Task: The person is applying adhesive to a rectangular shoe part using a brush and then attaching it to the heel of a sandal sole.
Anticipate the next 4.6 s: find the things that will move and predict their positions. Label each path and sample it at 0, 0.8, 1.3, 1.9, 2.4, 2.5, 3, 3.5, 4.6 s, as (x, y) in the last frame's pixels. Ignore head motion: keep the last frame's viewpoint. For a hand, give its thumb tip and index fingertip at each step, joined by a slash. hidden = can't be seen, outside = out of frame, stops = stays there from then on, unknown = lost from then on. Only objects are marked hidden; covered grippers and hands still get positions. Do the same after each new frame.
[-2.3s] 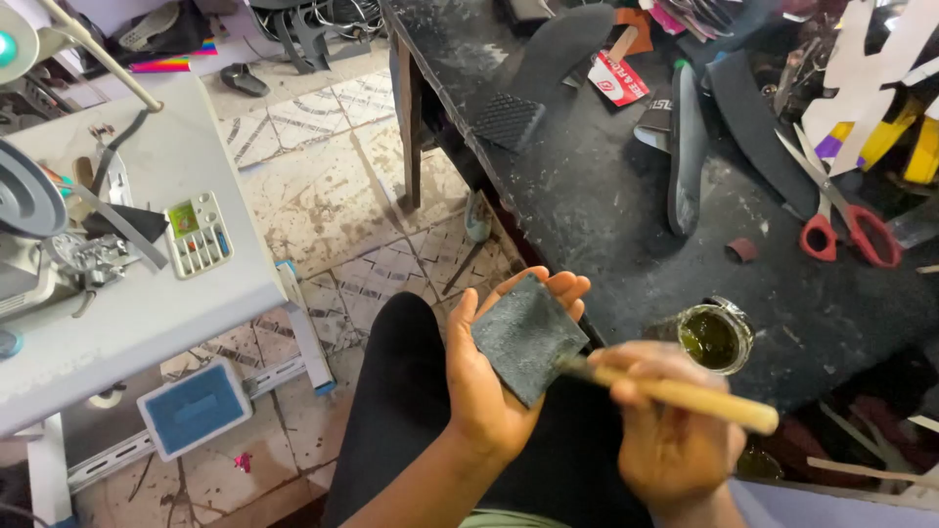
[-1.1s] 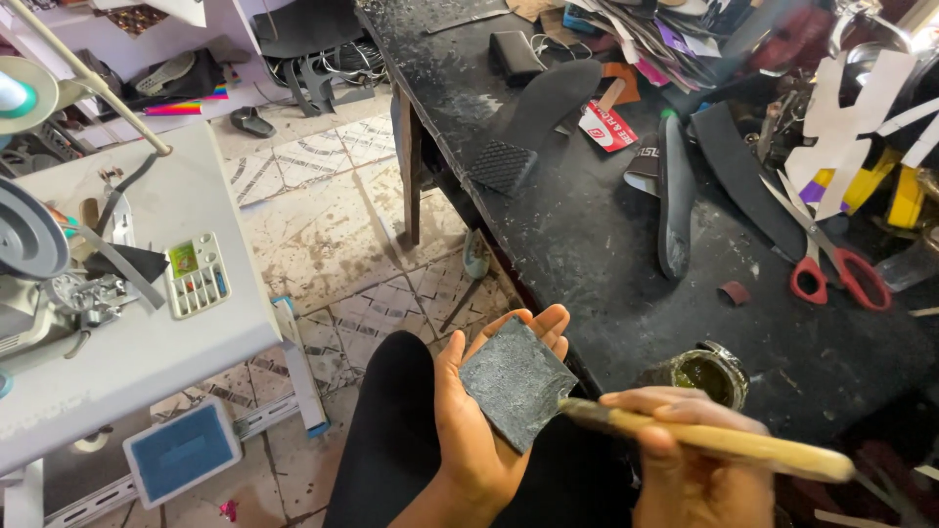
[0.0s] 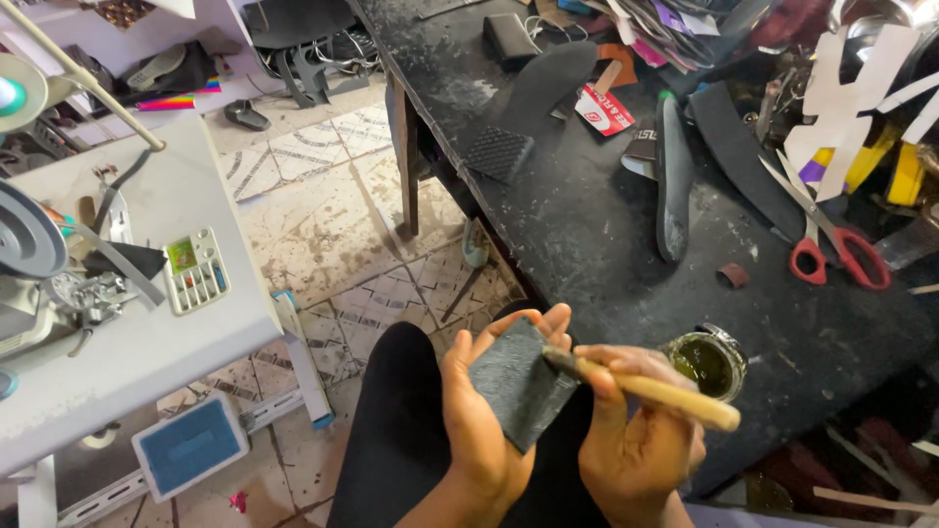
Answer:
dark gray rectangular heel piece: (522, 381) (508, 388) (506, 375) (525, 386) (525, 393) (526, 395) (528, 402) (535, 396) (511, 386)
wooden-handled glue brush: (641, 387) (636, 389) (615, 443) (646, 390) (637, 386) (645, 373) (627, 389) (679, 351) (610, 437)
left hand: (459, 333)/(530, 315) (443, 340)/(513, 322) (442, 331)/(513, 311) (465, 337)/(534, 319) (461, 344)/(532, 327) (462, 342)/(536, 330) (464, 346)/(541, 336) (472, 345)/(552, 336) (446, 327)/(532, 324)
right hand: (601, 367)/(627, 361) (591, 376)/(613, 368) (584, 419)/(606, 405) (606, 374)/(624, 363) (587, 376)/(607, 362) (604, 356)/(622, 344) (583, 365)/(613, 352) (644, 332)/(656, 337) (576, 411)/(586, 403)

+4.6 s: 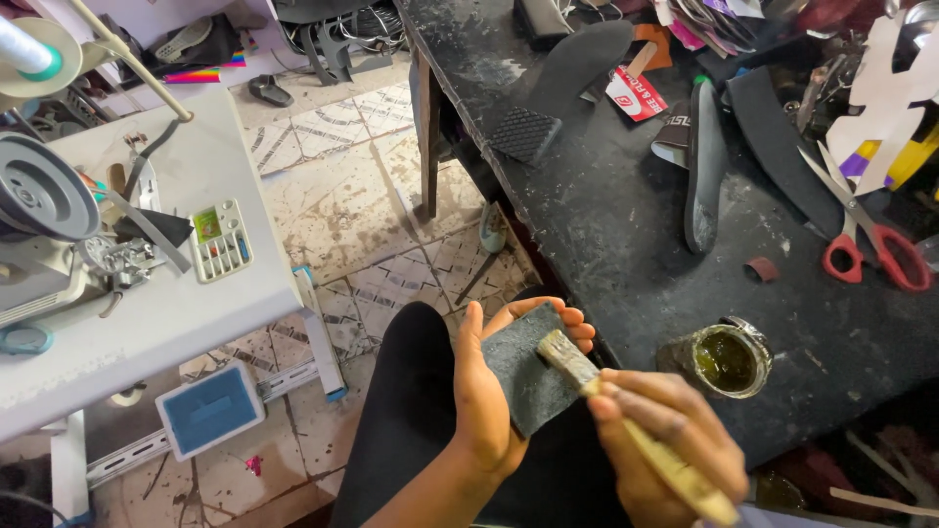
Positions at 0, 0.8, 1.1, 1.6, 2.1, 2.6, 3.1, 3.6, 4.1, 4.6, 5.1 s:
dark gray rectangular heel piece: (531, 368) (538, 374) (545, 381) (541, 374) (546, 375) (549, 375) (547, 365) (546, 353) (549, 350) (537, 365) (526, 353)
wooden-handled glue brush: (634, 425) (675, 361) (667, 356) (691, 337) (685, 342) (673, 342) (646, 381) (662, 395) (567, 417) (588, 427) (563, 423)
left hand: (466, 304)/(556, 306) (465, 306)/(551, 323) (466, 307)/(542, 333) (459, 300)/(541, 328) (467, 300)/(547, 326) (476, 303)/(546, 325) (480, 308)/(542, 310) (472, 307)/(530, 300) (488, 310)/(567, 285) (498, 318)/(563, 283) (457, 296)/(549, 266)
right hand: (599, 397)/(610, 389) (682, 342)/(670, 342) (677, 339)/(663, 338) (710, 327)/(690, 321) (704, 325)/(686, 324) (686, 332)/(676, 333) (643, 343)/(653, 380) (658, 378)/(648, 375) (565, 394)/(578, 426) (597, 410)/(605, 434) (547, 446)/(555, 400)

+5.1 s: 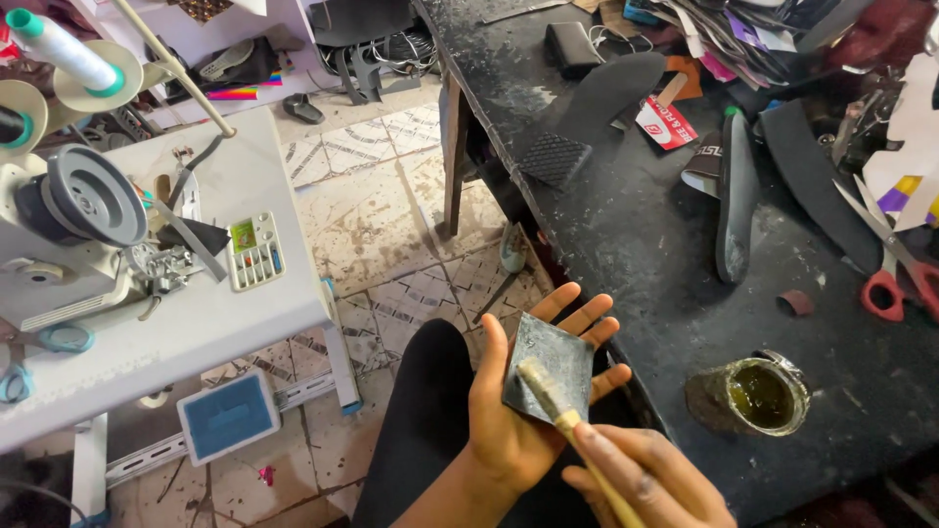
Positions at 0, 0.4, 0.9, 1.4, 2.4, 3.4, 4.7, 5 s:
dark gray rectangular heel piece: (549, 373) (550, 387) (557, 389) (555, 382) (549, 374) (519, 357) (571, 386) (567, 389)
wooden-handled glue brush: (584, 446) (597, 476) (613, 457) (589, 448) (876, 433) (823, 372) (678, 447) (655, 474)
left hand: (482, 313)/(574, 288) (507, 317)/(584, 299) (523, 321)/(602, 308) (519, 319)/(598, 302) (513, 313)/(585, 299) (443, 313)/(539, 300) (512, 315)/(606, 303) (516, 319)/(604, 312)
right hand: (568, 468)/(577, 422) (586, 509)/(588, 469) (602, 480)/(596, 442) (579, 465)/(571, 436) (716, 490)/(705, 470) (792, 362)/(803, 365) (601, 442)/(620, 402) (591, 474)/(604, 430)

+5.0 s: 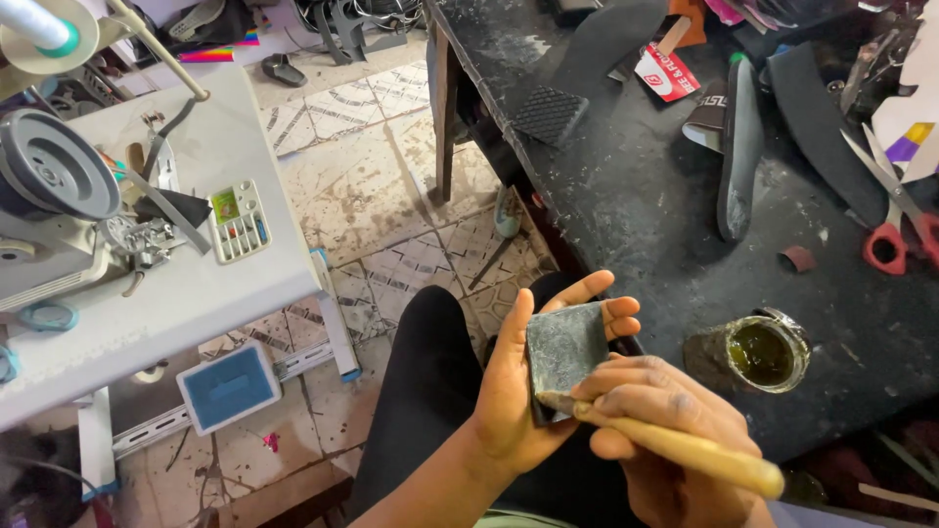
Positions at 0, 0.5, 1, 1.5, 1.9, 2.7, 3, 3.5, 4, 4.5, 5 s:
dark gray rectangular heel piece: (568, 356) (569, 359) (565, 352) (555, 352) (545, 341) (542, 334) (544, 338) (552, 341) (553, 345) (544, 334) (545, 337)
wooden-handled glue brush: (657, 439) (653, 425) (653, 431) (633, 462) (739, 380) (650, 426) (667, 402) (683, 368) (701, 359) (933, 373) (888, 367)
left hand: (515, 287)/(605, 279) (522, 286)/(609, 276) (514, 281)/(601, 269) (501, 282)/(584, 267) (491, 275)/(570, 253) (485, 279)/(548, 248) (486, 283)/(546, 252) (497, 288)/(556, 251) (502, 288)/(562, 253) (485, 273)/(553, 239) (480, 267)/(565, 229)
right hand: (593, 440)/(606, 396) (583, 421)/(599, 374) (574, 434)/(589, 382) (567, 464)/(577, 428) (676, 366)/(683, 367) (591, 406)/(613, 396) (601, 390)/(623, 380) (634, 364)/(650, 355) (643, 360)/(650, 352) outside (839, 341)/(866, 328)

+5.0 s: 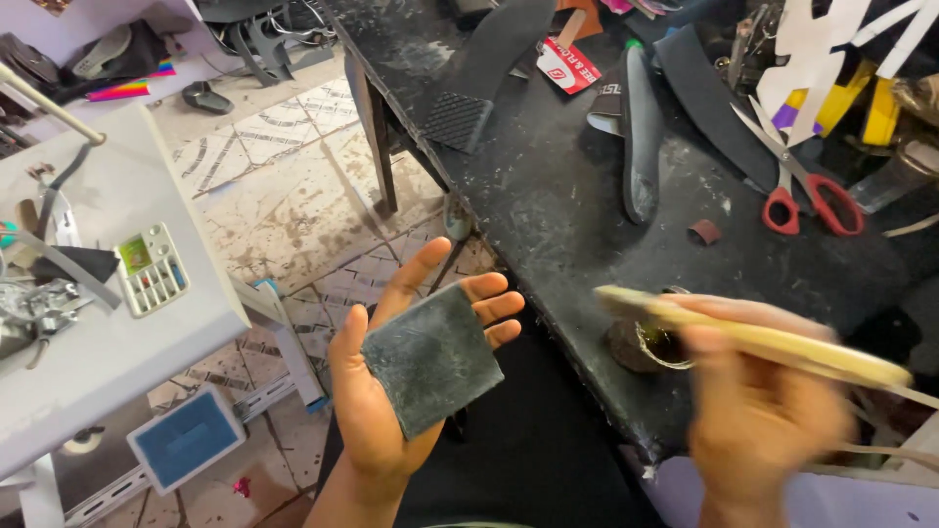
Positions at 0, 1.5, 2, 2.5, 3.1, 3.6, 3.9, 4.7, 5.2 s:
dark gray rectangular heel piece: (431, 361) (486, 365) (487, 366) (480, 380) (493, 386) (497, 394) (501, 387) (518, 387) (512, 382)
wooden-handled glue brush: (748, 337) (795, 318) (775, 354) (539, 422) (590, 352) (573, 388) (807, 325) (684, 327) (764, 340)
left hand: (350, 302)/(443, 247) (398, 310)/(508, 285) (396, 312)/(517, 289) (395, 335)/(508, 308) (401, 331)/(519, 311) (410, 337)/(527, 321) (405, 329)/(527, 316) (423, 330)/(553, 325) (419, 331)/(536, 318)
right hand: (706, 319)/(727, 303) (781, 304)/(799, 310) (805, 334)/(781, 340) (512, 403)/(528, 391) (552, 360)/(563, 350) (534, 381)/(552, 364) (817, 344)/(808, 339) (659, 324)/(671, 323) (791, 313)/(778, 324)

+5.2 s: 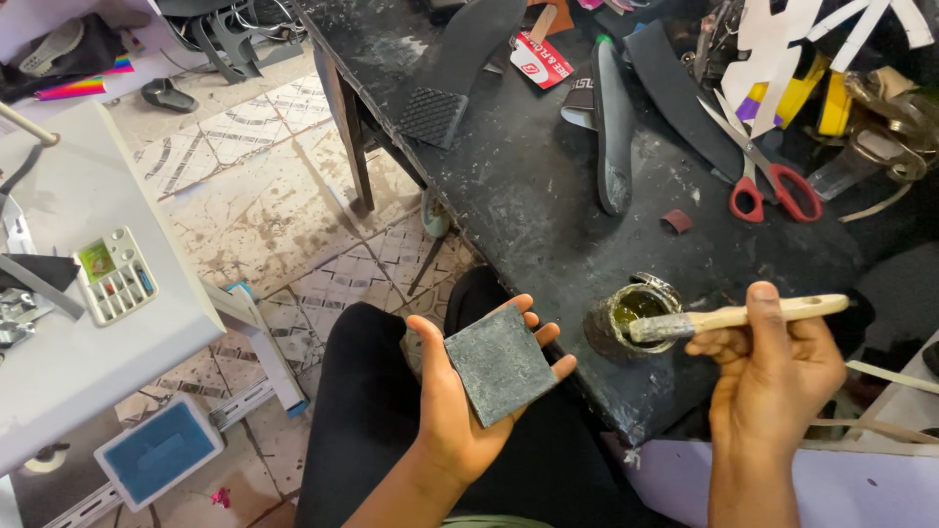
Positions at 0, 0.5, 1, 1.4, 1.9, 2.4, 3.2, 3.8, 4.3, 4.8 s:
wooden-handled glue brush: (738, 315) (637, 370) (592, 362) (592, 357) (578, 366) (568, 376) (585, 393) (566, 372) (726, 342) (602, 326)
left hand: (407, 316)/(522, 301) (410, 321)/(536, 302) (406, 331)/(528, 311) (413, 332)/(531, 313) (410, 333)/(531, 312) (417, 333)/(531, 310) (422, 327)/(529, 312) (421, 326)/(527, 315) (384, 321)/(506, 297) (428, 323)/(523, 308)
right hand: (762, 289)/(750, 300) (634, 354)/(661, 349) (556, 354)/(597, 336) (561, 340)/(590, 323) (538, 366)/(574, 340) (529, 375)/(565, 350) (556, 369)/(591, 352) (542, 367)/(578, 345) (700, 327)/(719, 336) (561, 319)/(573, 309)

